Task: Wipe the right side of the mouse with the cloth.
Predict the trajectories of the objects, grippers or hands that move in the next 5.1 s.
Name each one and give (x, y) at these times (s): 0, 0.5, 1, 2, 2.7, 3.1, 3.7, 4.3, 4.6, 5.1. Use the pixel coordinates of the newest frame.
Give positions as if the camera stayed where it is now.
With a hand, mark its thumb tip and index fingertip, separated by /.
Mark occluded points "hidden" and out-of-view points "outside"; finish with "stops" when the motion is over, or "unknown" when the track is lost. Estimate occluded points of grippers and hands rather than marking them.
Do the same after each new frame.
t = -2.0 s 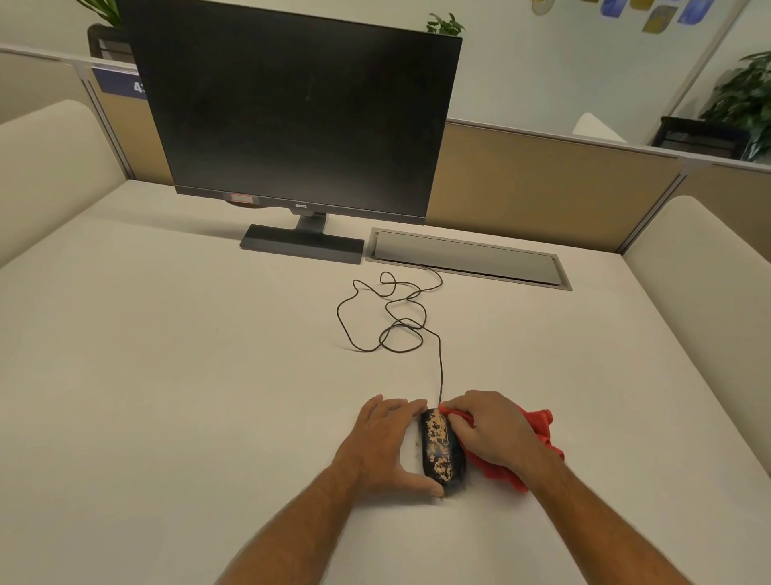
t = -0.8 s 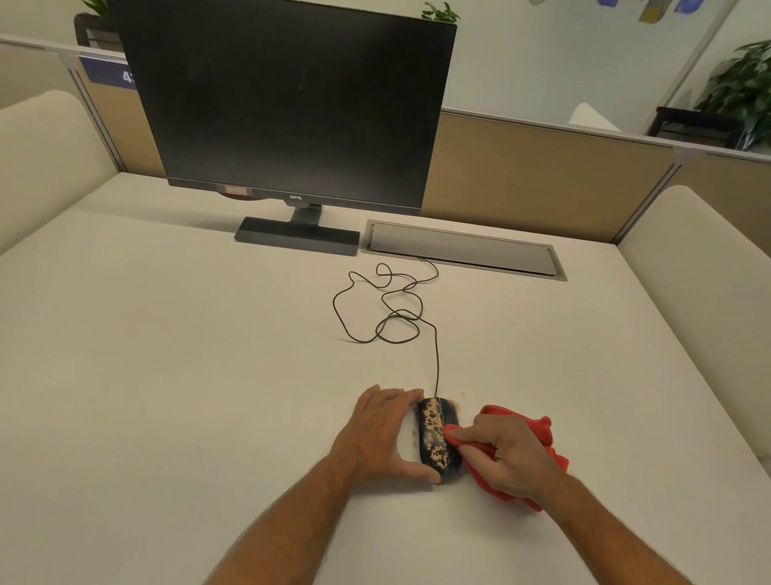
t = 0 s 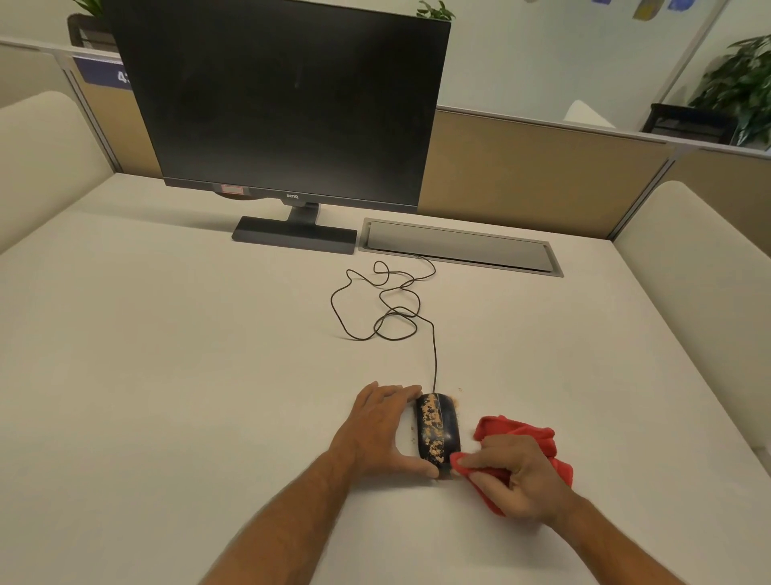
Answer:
red cloth: (520, 454) (522, 454) (512, 438) (498, 421) (498, 421) (499, 421) (512, 420) (514, 435) (512, 438) (509, 432)
right hand: (469, 465)/(456, 455) (468, 444)/(456, 430) (454, 396)/(444, 388) (447, 401)/(432, 395) (451, 397)/(436, 392) (448, 394)/(433, 391) (454, 389)/(442, 385) (460, 440)/(444, 429) (465, 439)/(449, 430) (464, 426)/(445, 421)

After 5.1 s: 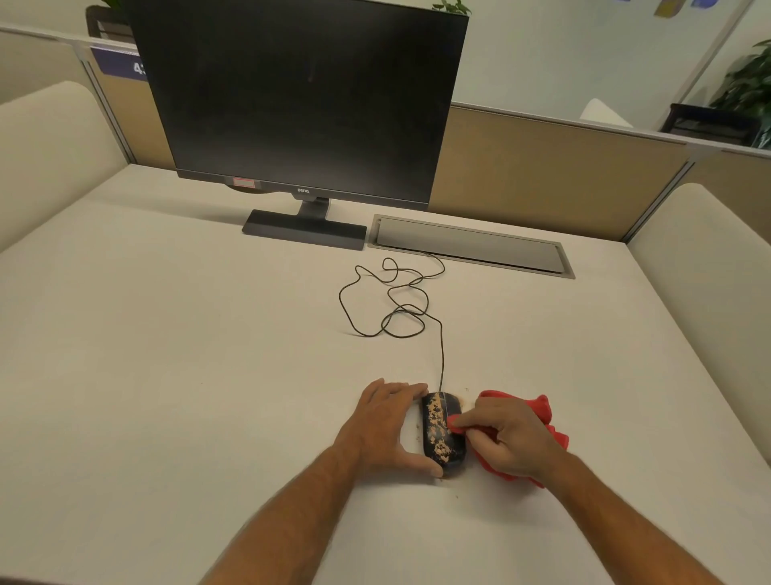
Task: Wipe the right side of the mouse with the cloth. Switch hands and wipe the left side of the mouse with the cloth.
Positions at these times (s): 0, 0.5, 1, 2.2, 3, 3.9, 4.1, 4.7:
red cloth: (516, 434) (515, 438) (516, 449) (528, 453) (517, 428) (515, 371) (486, 336) (414, 349)
left hand: (444, 471)/(424, 385) (445, 470)/(424, 384) (445, 470)/(424, 384) (446, 468)/(425, 384) (443, 468)/(424, 383) (400, 398)/(422, 351) (456, 339)/(430, 265) (386, 315)/(376, 325)
right hand: (470, 426)/(451, 420) (468, 431)/(451, 424) (467, 446)/(451, 437) (480, 466)/(461, 461) (459, 395)/(443, 389) (521, 318)/(522, 312) (506, 288)/(504, 287) (456, 281)/(456, 275)

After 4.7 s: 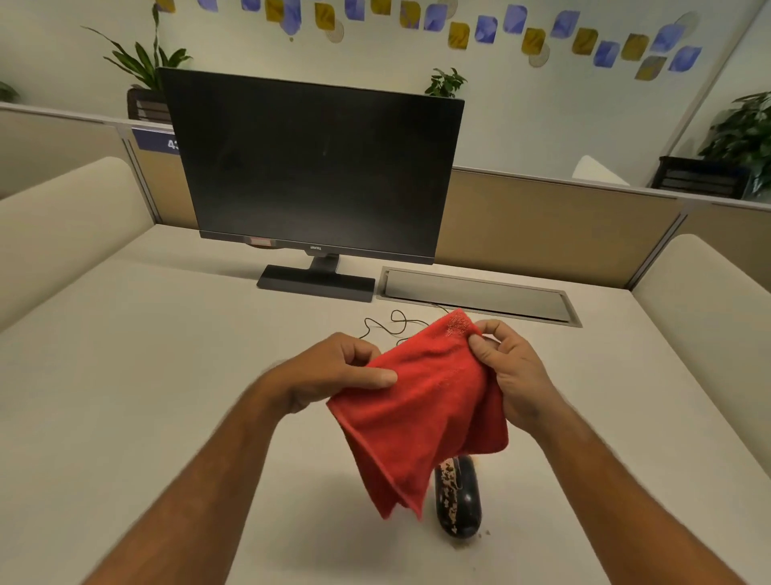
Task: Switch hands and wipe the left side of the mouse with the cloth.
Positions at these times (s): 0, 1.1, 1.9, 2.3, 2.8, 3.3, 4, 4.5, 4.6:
red cloth: (424, 408) (370, 488) (379, 501) (388, 500) (389, 493) (394, 487) (394, 491) (397, 499) (397, 502)
left hand: (396, 376)/(387, 384) (416, 438)/(421, 420) (439, 459)/(428, 466) (444, 447)/(432, 452) (446, 439)/(431, 444) (449, 437)/(432, 442) (451, 443)/(430, 450) (452, 452)/(429, 459) (452, 451)/(429, 461)
right hand: (463, 339)/(463, 333) (455, 542)/(465, 453) (452, 533)/(461, 453) (448, 538)/(465, 449) (447, 540)/(464, 451) stops

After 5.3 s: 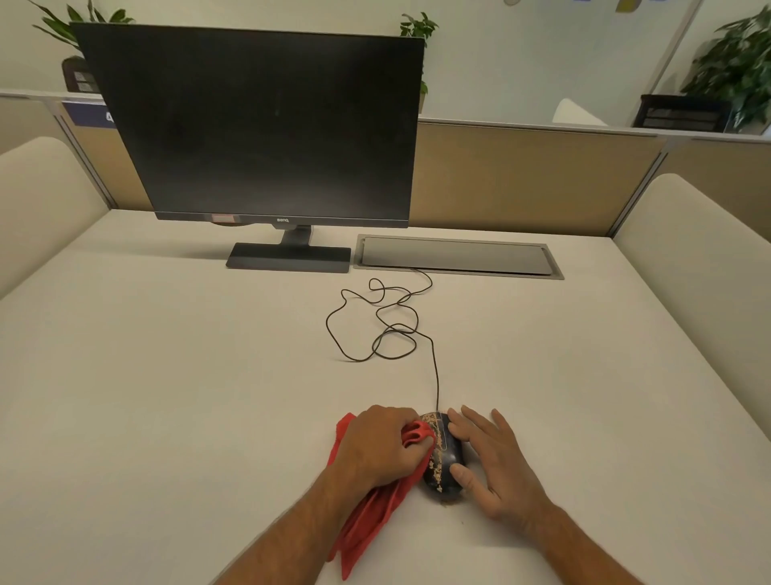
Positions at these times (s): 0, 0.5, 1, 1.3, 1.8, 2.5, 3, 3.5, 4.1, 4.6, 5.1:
red cloth: (371, 492) (364, 500) (365, 505) (366, 506) (371, 502) (379, 496) (373, 487) (370, 480) (369, 468) (381, 460) (378, 457)
left hand: (429, 433)/(411, 438) (432, 448)/(416, 449) (429, 454)/(415, 456) (428, 452)/(414, 454) (441, 468)/(434, 463) (442, 450)/(424, 451) (426, 424)/(413, 429) (427, 415)/(409, 421) (422, 406)/(404, 410) (432, 398)/(419, 401) (431, 397)/(418, 399)

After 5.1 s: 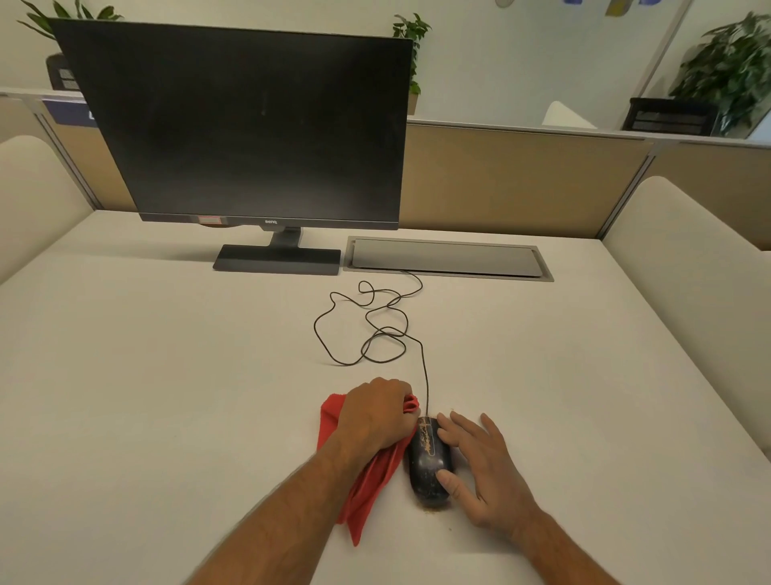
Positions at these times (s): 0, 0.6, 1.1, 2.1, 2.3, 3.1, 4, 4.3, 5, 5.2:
red cloth: (366, 463) (374, 472) (379, 481) (374, 462) (366, 451) (384, 452) (366, 440) (367, 444) (379, 450) (377, 446)
left hand: (419, 401)/(407, 404) (430, 413)/(410, 417) (441, 426)/(417, 429) (430, 412)/(411, 414) (427, 406)/(410, 406) (436, 408)/(421, 405) (434, 407)/(423, 402) (426, 407)/(416, 400) (439, 419)/(428, 407) (434, 408)/(423, 399)

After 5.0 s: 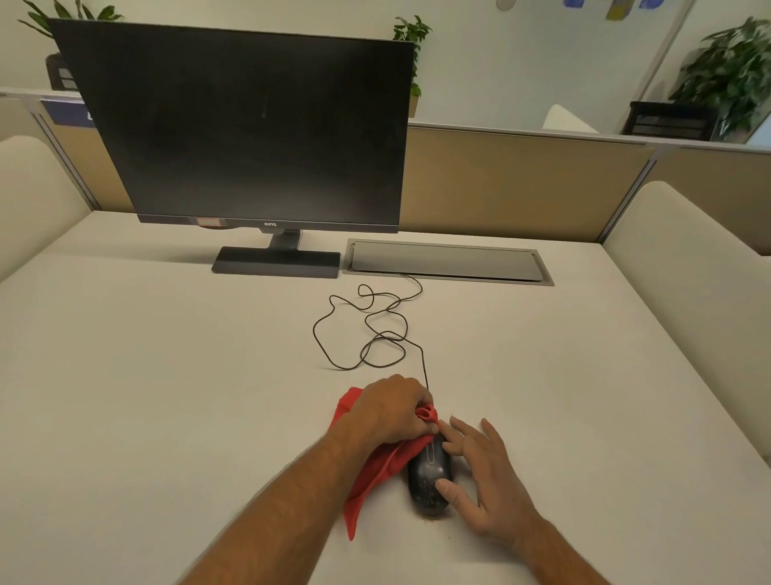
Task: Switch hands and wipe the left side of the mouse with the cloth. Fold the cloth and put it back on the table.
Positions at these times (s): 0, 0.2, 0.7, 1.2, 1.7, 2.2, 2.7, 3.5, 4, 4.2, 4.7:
red cloth: (378, 456) (376, 452) (373, 465) (363, 462) (361, 483) (360, 491) (353, 500) (421, 438) (445, 366) (461, 354) (503, 277)
left hand: (439, 425)/(428, 412) (433, 414)/(423, 405) (440, 438)/(427, 431) (431, 433)/(430, 424) (415, 487)/(434, 475) (407, 519)/(433, 511) (426, 479)/(432, 460) (418, 400)/(422, 371) (431, 320)/(411, 268) (439, 289)/(418, 248) (459, 251)/(472, 247)
right hand: (441, 477)/(444, 422) (440, 475)/(444, 422) (440, 477)/(443, 428) (452, 464)/(445, 420) (451, 463)/(444, 421) (452, 463)/(444, 424) (456, 460)/(442, 432) (436, 386)/(410, 375) (495, 328)/(477, 318) (509, 329)/(500, 312) (568, 263)/(539, 250)

